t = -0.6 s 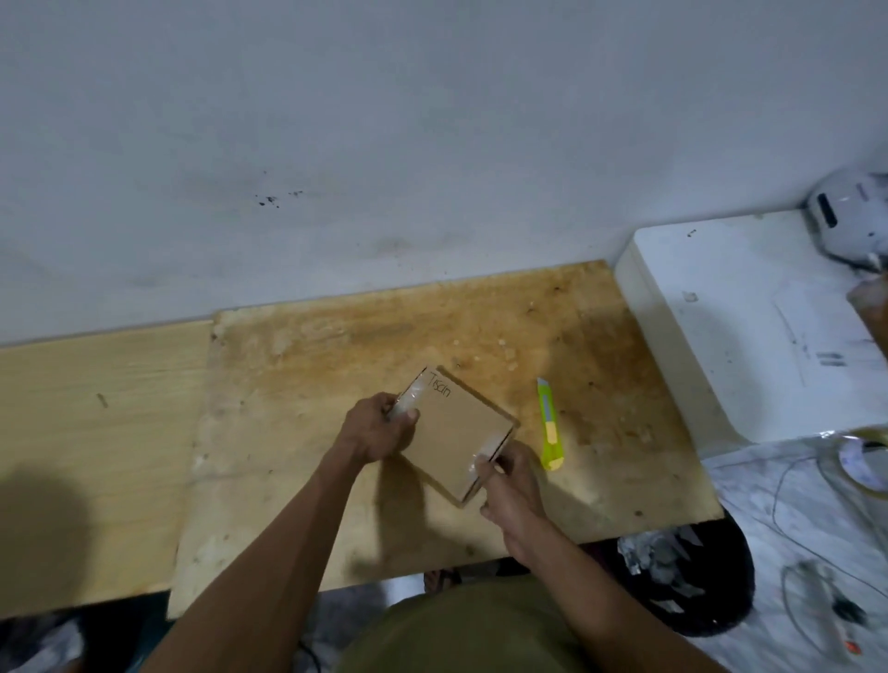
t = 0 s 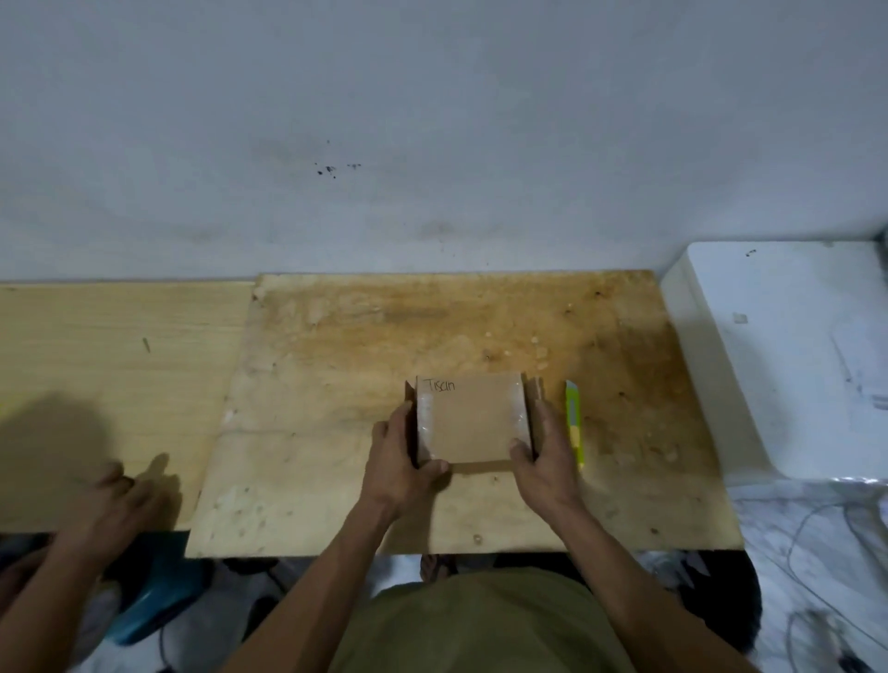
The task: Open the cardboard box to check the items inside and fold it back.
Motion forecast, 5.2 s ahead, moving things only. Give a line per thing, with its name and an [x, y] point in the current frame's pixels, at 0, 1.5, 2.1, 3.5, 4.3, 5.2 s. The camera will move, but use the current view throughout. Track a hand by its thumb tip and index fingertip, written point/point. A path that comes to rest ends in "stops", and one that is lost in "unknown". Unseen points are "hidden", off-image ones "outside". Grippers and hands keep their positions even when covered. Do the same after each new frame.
small brown cardboard box: [472, 419] [471, 414] [470, 401] [467, 402] [467, 409] [467, 398]
left hand: [453, 469]/[419, 408] [441, 434]/[413, 426] [406, 332]/[406, 334] [436, 485]/[402, 397] [462, 489]/[413, 421] [417, 308]/[414, 312]
right hand: [513, 440]/[535, 400] [500, 448]/[522, 423] [541, 335]/[543, 349] [492, 478]/[527, 408] [501, 474]/[521, 416] [526, 310]/[526, 315]

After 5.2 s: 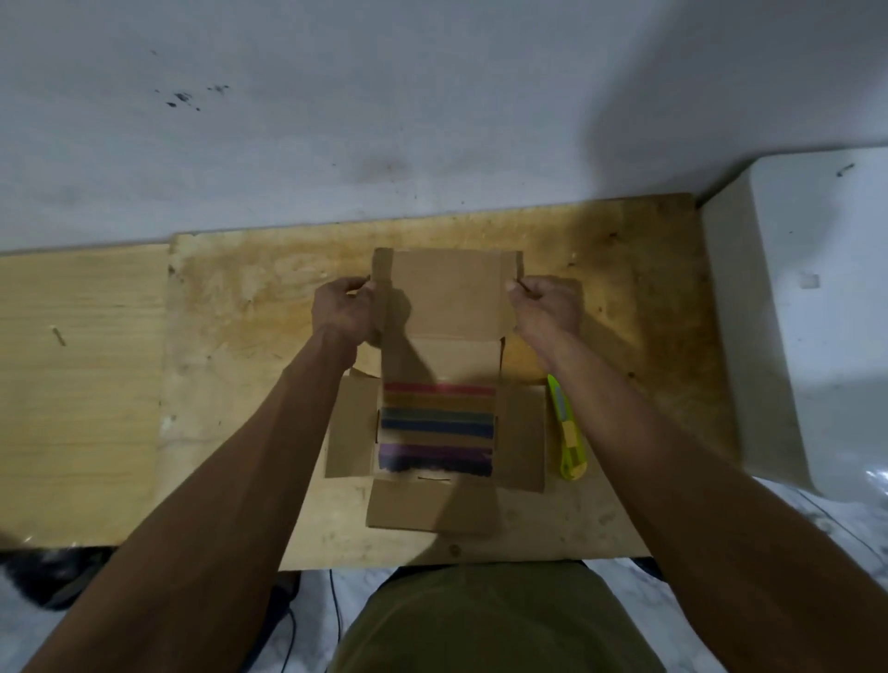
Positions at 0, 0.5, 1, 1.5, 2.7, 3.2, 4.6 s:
small brown cardboard box: [438, 395] [436, 403] [429, 466] [430, 490] [434, 494] [433, 490] [496, 499]
left hand: [369, 282]/[369, 284] [343, 317]/[354, 327] [328, 427]/[343, 403] [365, 490]/[349, 492] [379, 484]/[369, 494] [399, 475]/[385, 476] [481, 478]/[428, 426]
right hand: [512, 279]/[513, 281] [531, 309]/[522, 313] [534, 438]/[523, 412] [501, 480]/[515, 491] [482, 502]/[503, 463] [465, 490]/[477, 461] [523, 499]/[581, 466]

